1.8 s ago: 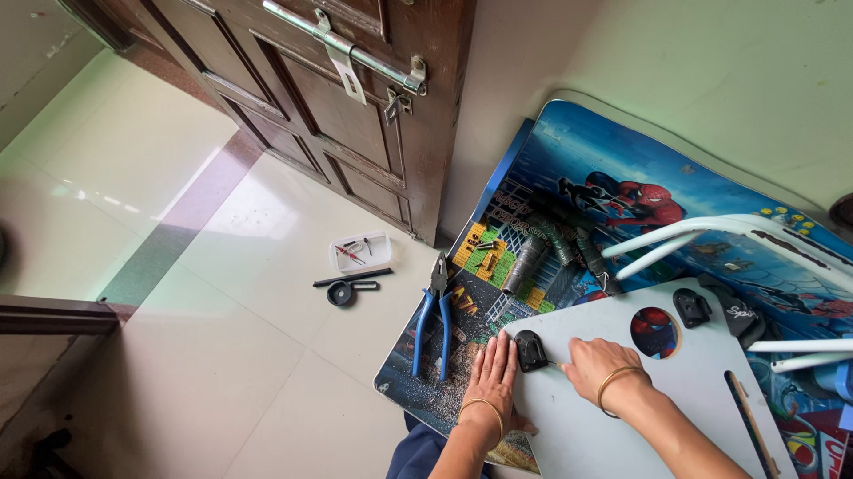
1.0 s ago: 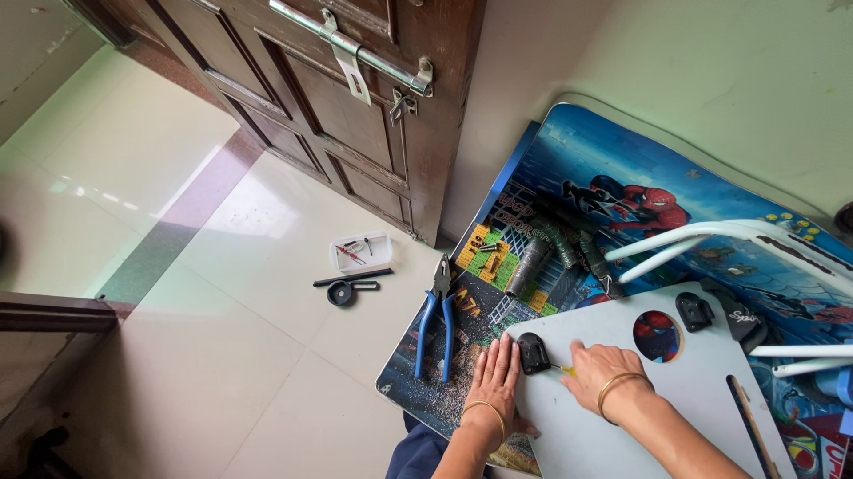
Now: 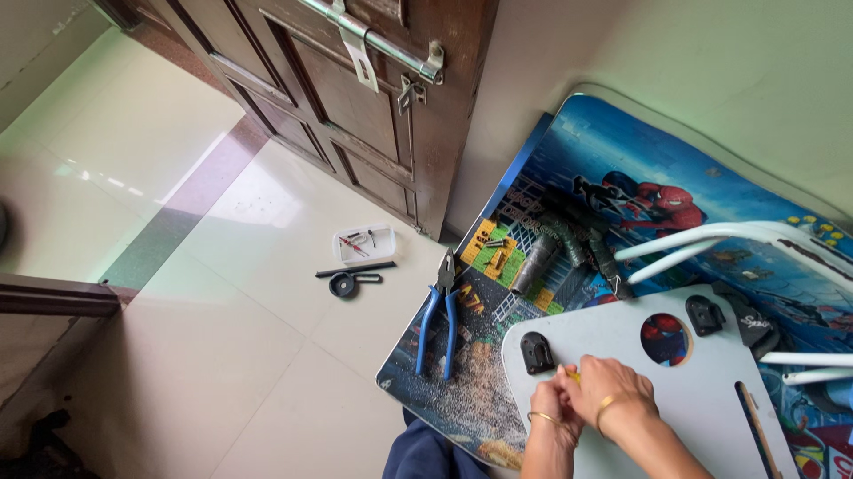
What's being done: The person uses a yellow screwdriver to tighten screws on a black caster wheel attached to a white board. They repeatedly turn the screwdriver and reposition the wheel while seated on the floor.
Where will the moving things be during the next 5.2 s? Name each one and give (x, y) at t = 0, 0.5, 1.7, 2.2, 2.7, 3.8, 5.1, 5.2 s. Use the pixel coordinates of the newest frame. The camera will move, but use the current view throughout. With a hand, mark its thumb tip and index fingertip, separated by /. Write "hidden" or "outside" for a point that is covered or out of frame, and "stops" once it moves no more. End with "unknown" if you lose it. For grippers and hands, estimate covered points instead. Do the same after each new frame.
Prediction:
left hand: (564, 366)/(572, 365) (561, 373)/(572, 377) (559, 365)/(571, 370) (544, 397)/(538, 405) (542, 414)/(502, 334) stops
right hand: (568, 380)/(588, 381) (586, 365)/(596, 379) (583, 375)/(599, 380) (572, 366)/(587, 372) (586, 382)/(583, 375) (594, 376)/(584, 369) (594, 381)/(589, 370) (590, 385)/(584, 365)

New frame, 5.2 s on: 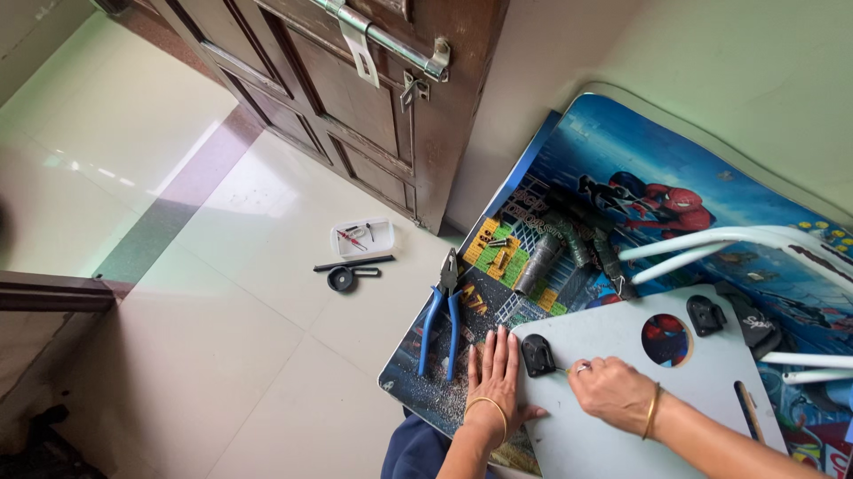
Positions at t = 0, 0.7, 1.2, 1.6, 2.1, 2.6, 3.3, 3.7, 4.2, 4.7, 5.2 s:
right hand: (592, 391)/(586, 371) (599, 387)/(581, 377) (583, 394)/(583, 389) (576, 374)/(585, 368) (588, 394)/(587, 386) (579, 373)/(585, 373) (569, 383)/(575, 391) (586, 384)/(591, 370) (591, 384)/(592, 380) (573, 389)/(588, 396) (600, 398)/(588, 376)

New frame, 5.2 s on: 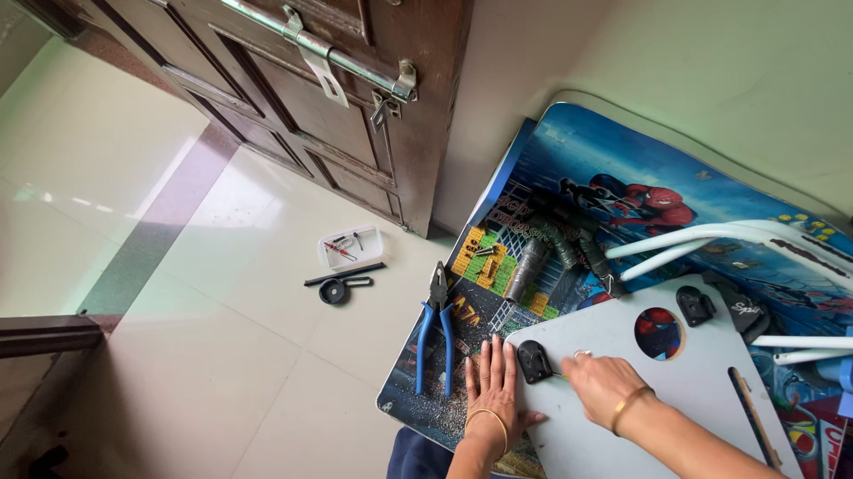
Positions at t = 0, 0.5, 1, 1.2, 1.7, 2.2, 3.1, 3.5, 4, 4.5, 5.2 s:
yellow screwdriver: (562, 377) (562, 371) (566, 374) (563, 372) (561, 375) (561, 374) (559, 373) (562, 369) (574, 381) (583, 385) (568, 370)
right hand: (592, 395)/(579, 374) (583, 385)/(581, 379) (566, 362)/(588, 371) (585, 381)/(579, 372) (583, 395)/(574, 370) (573, 390)/(576, 391) (571, 386)/(575, 386) (575, 381)/(579, 385) (569, 383)/(579, 394) (587, 397)/(583, 378) (577, 380)/(585, 378)

